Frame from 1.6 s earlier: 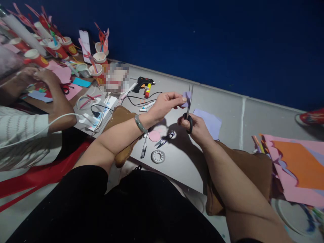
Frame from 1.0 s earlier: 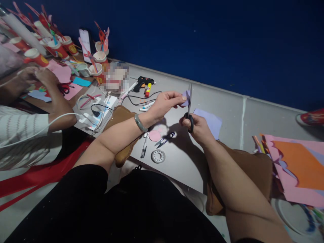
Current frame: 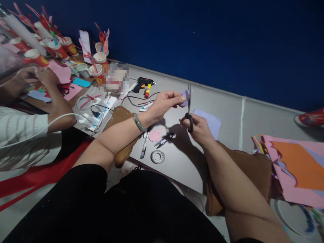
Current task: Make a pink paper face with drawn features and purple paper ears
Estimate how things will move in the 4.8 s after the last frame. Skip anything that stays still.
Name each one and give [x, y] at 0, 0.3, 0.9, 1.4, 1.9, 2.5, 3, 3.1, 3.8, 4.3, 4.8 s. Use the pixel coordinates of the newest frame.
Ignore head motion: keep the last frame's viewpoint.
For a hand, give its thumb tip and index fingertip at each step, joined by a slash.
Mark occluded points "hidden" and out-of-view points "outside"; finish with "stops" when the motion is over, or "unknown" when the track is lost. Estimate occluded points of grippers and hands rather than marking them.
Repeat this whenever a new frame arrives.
black-handled scissors: [189, 111] [190, 111] [192, 110] [192, 110] [205, 105] [204, 119] [199, 119] [197, 114] [193, 109] [193, 112] [190, 113]
small purple paper piece: [185, 99] [185, 98] [184, 98] [183, 98] [185, 100] [190, 132] [187, 135] [185, 128] [187, 114] [188, 103] [188, 103]
left hand: [196, 93]/[180, 102] [196, 93]/[179, 101] [194, 95]/[177, 100] [192, 97]/[178, 100] [196, 100]/[179, 104] [198, 137]/[184, 134] [192, 136]/[184, 133] [190, 127]/[185, 127] [184, 121]/[183, 122] [198, 101]/[180, 105] [194, 101]/[182, 105]
right hand: [176, 119]/[184, 125] [177, 119]/[187, 125] [180, 120]/[191, 125] [181, 120]/[193, 125] [194, 112]/[195, 119] [190, 137]/[189, 130] [187, 133]/[192, 131] [185, 127]/[192, 126] [182, 117]/[190, 121] [185, 122]/[183, 120] [182, 122]/[183, 125]

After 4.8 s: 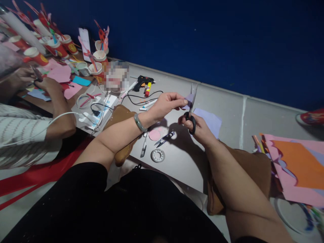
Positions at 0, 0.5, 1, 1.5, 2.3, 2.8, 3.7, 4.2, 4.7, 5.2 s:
black-handled scissors: [190, 111] [190, 112] [190, 111] [192, 111] [193, 110] [212, 101] [200, 103] [192, 106] [216, 104] [245, 101]
small purple paper piece: [188, 102] [187, 101] [187, 101] [187, 101] [186, 101] [184, 107] [186, 116] [181, 118] [182, 108] [183, 106]
left hand: [195, 100]/[182, 104] [197, 99]/[181, 104] [194, 100]/[182, 104] [194, 99]/[182, 103] [194, 99]/[181, 102] [191, 104]/[180, 105] [187, 113]/[184, 117] [182, 117]/[184, 113] [181, 109]/[183, 104] [182, 105]/[183, 100]
right hand: [182, 121]/[184, 123] [179, 120]/[184, 124] [182, 119]/[184, 124] [179, 119]/[186, 124] [182, 120]/[189, 125] [209, 101]/[202, 117] [186, 109]/[193, 117] [179, 113]/[187, 118] outside/[297, 117] [226, 95]/[230, 106]

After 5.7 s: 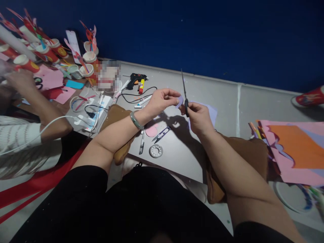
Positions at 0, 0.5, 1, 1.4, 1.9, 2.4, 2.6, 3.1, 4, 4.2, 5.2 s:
black-handled scissors: [185, 97] [191, 96] [189, 97] [190, 101] [179, 107] [184, 104] [180, 107] [179, 106] [179, 106] [180, 105] [192, 102]
small purple paper piece: [180, 102] [183, 102] [182, 102] [176, 94] [174, 91] [172, 88] [174, 90] [174, 91] [174, 91] [174, 92] [181, 117]
left hand: [180, 102]/[180, 96] [185, 94]/[181, 96] [189, 107]/[179, 104] [180, 96]/[174, 97] [177, 91]/[171, 95] [176, 87]/[169, 91] [177, 90]/[170, 94] [176, 93]/[170, 95] [177, 91]/[167, 95] [180, 91]/[169, 96] [185, 122]/[180, 118]
right hand: [175, 104]/[183, 111] [178, 103]/[185, 110] [176, 105]/[186, 112] [180, 111]/[178, 109] [167, 120]/[174, 120] [171, 111]/[178, 116] [168, 115]/[176, 119] [168, 116]/[177, 121] [167, 115]/[176, 122] [169, 112]/[177, 120] unknown

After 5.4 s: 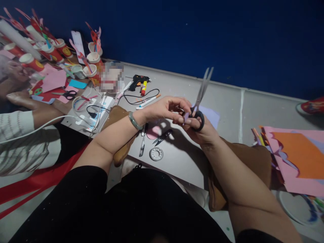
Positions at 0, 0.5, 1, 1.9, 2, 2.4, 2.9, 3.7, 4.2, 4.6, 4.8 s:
black-handled scissors: [197, 105] [208, 102] [202, 101] [177, 112] [177, 112] [177, 112] [177, 111] [196, 104] [182, 111] stops
small purple paper piece: [186, 117] [189, 105] [185, 104] [176, 98] [176, 97] [176, 97] [175, 96] [176, 99] [178, 101] stops
left hand: [187, 124]/[186, 115] [197, 114]/[183, 108] [192, 108]/[179, 107] [175, 99]/[172, 99] [175, 99]/[172, 99] [175, 99]/[172, 99] [174, 97]/[172, 98] [177, 99]/[172, 99] [177, 102]/[173, 102] stops
right hand: [181, 119]/[184, 120] [187, 105]/[189, 112] [183, 106]/[185, 114] [169, 121]/[171, 125] [169, 121]/[171, 126] [170, 120]/[173, 127] [171, 118]/[174, 128] [190, 116]/[183, 120] [177, 120]/[178, 125] stops

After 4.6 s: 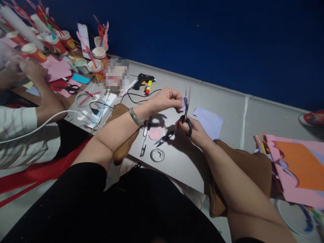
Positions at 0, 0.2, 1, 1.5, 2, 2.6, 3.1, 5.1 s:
black-handled scissors: [186, 113] [186, 113] [186, 113] [187, 112] [188, 113] [188, 113] [189, 114] [212, 102]
small purple paper piece: [184, 104] [184, 104] [185, 104] [184, 103] [185, 103] [185, 103] [184, 104] [165, 112]
left hand: [183, 105]/[179, 105] [184, 105]/[179, 105] [184, 105]/[179, 104] [184, 105]/[179, 104] [186, 105]/[181, 105] [186, 105]/[180, 105] [184, 105]/[179, 105] [159, 112]/[161, 110]
right hand: [180, 123]/[181, 127] [180, 123]/[181, 127] [181, 123]/[181, 128] [181, 123]/[181, 128] [182, 123]/[181, 128] [183, 123]/[182, 128] [181, 124]/[185, 129] [204, 102]/[208, 113]

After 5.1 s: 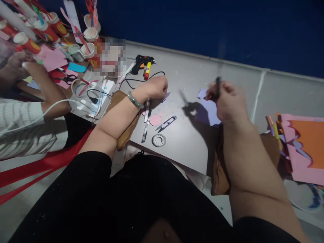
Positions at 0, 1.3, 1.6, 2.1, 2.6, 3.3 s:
black-handled scissors: [218, 79] [266, 71] [264, 71] [222, 74] [215, 76] [206, 80]
left hand: [160, 97]/[162, 94] [154, 98]/[159, 90] [153, 98]/[161, 87] [151, 97]/[160, 89] [152, 97]/[161, 89] [153, 98]/[162, 90]
right hand: [210, 80]/[214, 93] [262, 69]/[245, 81] [257, 70]/[241, 83] [206, 79]/[212, 90] [202, 83]/[208, 93] [194, 86]/[200, 96]

